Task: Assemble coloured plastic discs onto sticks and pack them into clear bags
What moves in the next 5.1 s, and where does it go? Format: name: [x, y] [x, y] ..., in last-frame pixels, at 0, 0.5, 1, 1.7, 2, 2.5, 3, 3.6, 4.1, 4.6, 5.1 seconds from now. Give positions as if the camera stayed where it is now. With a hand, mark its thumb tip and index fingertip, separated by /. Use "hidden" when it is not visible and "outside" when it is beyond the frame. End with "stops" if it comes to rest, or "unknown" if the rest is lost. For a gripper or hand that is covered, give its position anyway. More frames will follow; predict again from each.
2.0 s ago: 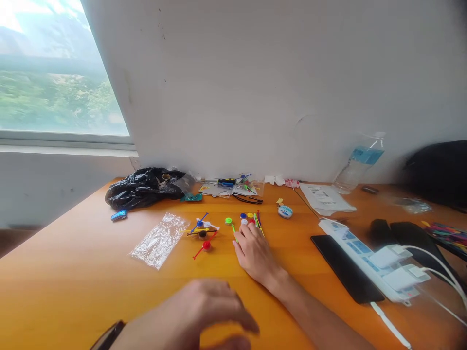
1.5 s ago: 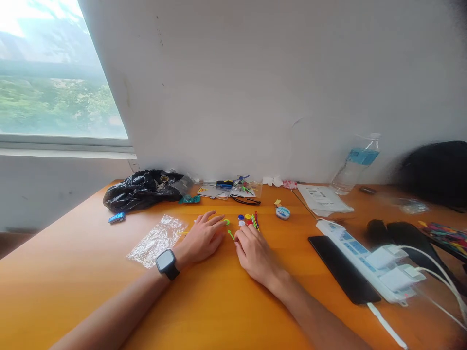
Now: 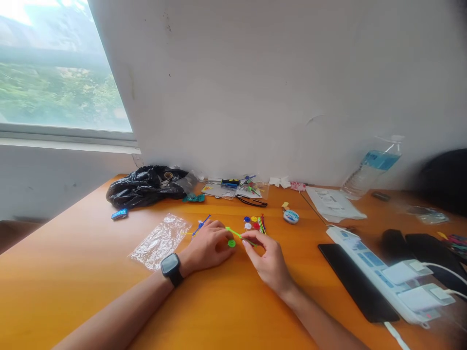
green plastic disc: [231, 243] [231, 243] [230, 241] [229, 241] [229, 240] [230, 240] [232, 241] [230, 250] [222, 261] [229, 268] [225, 272]
green plastic stick: [236, 233] [235, 242] [234, 243] [232, 244] [231, 239] [232, 240] [232, 241] [228, 250] [224, 257] [229, 267] [226, 271]
blue disc on stick: [201, 226] [201, 226] [201, 226] [201, 226] [201, 226] [201, 226] hidden hidden [217, 243] hidden hidden
red disc on stick: [208, 250] [208, 250] [208, 250] [208, 250] [208, 250] [208, 250] [208, 250] [205, 240] hidden hidden hidden
black disc on stick: [205, 237] [205, 237] [205, 237] [205, 237] [205, 237] [205, 237] [205, 237] [211, 235] [224, 244] [232, 256] [241, 269]
left hand: [233, 247]/[234, 244] [234, 247]/[232, 242] [231, 244]/[235, 245] [228, 244]/[235, 243] [228, 244]/[235, 242] [227, 244]/[231, 247] [221, 223]/[224, 219] [214, 239]/[222, 228] [222, 277]/[225, 223] [218, 276]/[239, 240] [232, 259]/[235, 250]
right hand: [245, 240]/[241, 240] [238, 244]/[232, 244] [241, 246]/[232, 247] [246, 249]/[234, 249] [244, 245]/[233, 248] [243, 247]/[234, 254] [245, 240]/[242, 220] [235, 254]/[226, 251] [224, 269]/[224, 234] [230, 272]/[228, 257] [234, 267]/[230, 260]

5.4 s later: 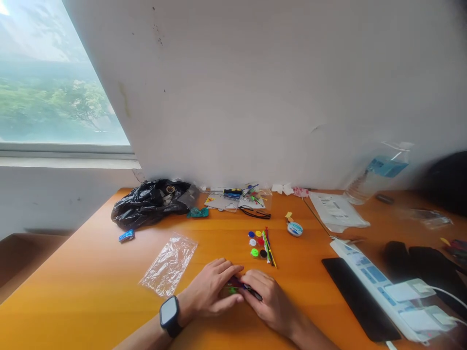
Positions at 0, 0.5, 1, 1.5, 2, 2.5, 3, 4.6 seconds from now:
green plastic disc: [232, 290] [225, 291] [218, 292] [211, 293] stops
green plastic stick: [232, 289] [227, 291] [221, 293] [216, 295] stops
clear plastic bag: [169, 264] [169, 264] [169, 264] [176, 273] [200, 249] [228, 224] [225, 230] [221, 218]
blue disc on stick: hidden [230, 278] [223, 286] stops
red disc on stick: hidden [238, 280] [232, 293] stops
left hand: [245, 298]/[246, 273] [236, 286]/[242, 269] [242, 307]/[244, 265] [205, 246]/[199, 228] [213, 259]/[207, 218] [230, 249]/[230, 204] [227, 250]/[233, 206] [220, 241]/[217, 207]
right hand: [242, 289]/[237, 288] [249, 288]/[240, 282] [241, 296]/[234, 277] [241, 295]/[235, 287] [232, 264]/[233, 232] [237, 226]/[228, 204] [236, 229]/[234, 202] [212, 294]/[221, 289]

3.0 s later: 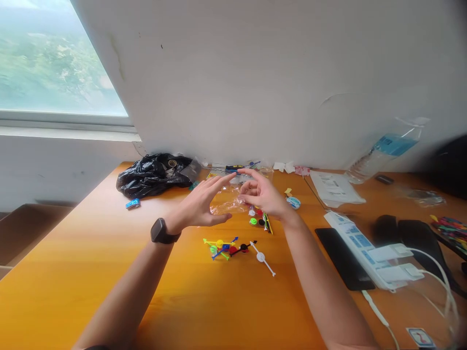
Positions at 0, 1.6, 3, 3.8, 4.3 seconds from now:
green plastic disc: [214, 250] [213, 252] [242, 192] [234, 194] [230, 199]
green plastic stick: [218, 252] [217, 253] [243, 193] [234, 194] [229, 200]
left hand: [230, 214]/[237, 174] [223, 209]/[220, 178] [220, 208]/[220, 186] [226, 210]/[228, 184] [226, 208]/[229, 181]
right hand: [239, 196]/[238, 172] [214, 252]/[223, 248] [241, 191]/[244, 190] [240, 192]/[236, 190] [237, 194]/[232, 195]

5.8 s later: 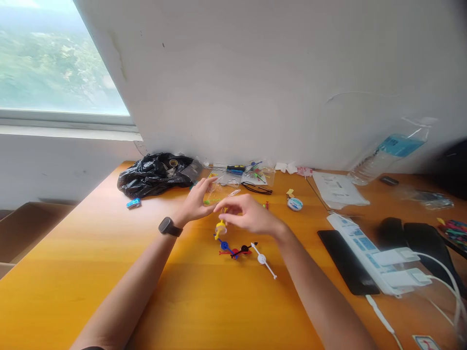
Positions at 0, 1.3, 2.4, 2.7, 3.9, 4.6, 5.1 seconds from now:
green plastic disc: [207, 202] [223, 208] [224, 207] [227, 209] [230, 214] [227, 208] [229, 209]
green plastic stick: [209, 198] [222, 205] [224, 205] [226, 207] [231, 212] [227, 207] [230, 207]
clear plastic bag: [217, 193] [225, 197] [223, 191] [224, 198] [231, 201] [228, 196] [231, 197]
yellow disc on stick: [220, 227] [239, 200] [221, 206] [222, 208] [227, 213] [223, 208] [226, 209]
blue disc on stick: [224, 246] [224, 246] [218, 236] [229, 198] [241, 200] [234, 209] [235, 210]
red disc on stick: [236, 253] [236, 253] [236, 253] [236, 253] [236, 253] [236, 253] [223, 252]
left hand: [219, 203]/[219, 180] [237, 214]/[228, 176] [231, 213]/[231, 201] [234, 218]/[234, 205] [241, 222]/[241, 212] [238, 216]/[236, 206] [239, 217]/[236, 209]
right hand: [221, 217]/[214, 215] [242, 198]/[237, 202] [226, 243]/[231, 247] [237, 196]/[229, 200] [248, 192]/[231, 189] [237, 240]/[242, 237] [228, 256]/[225, 253]

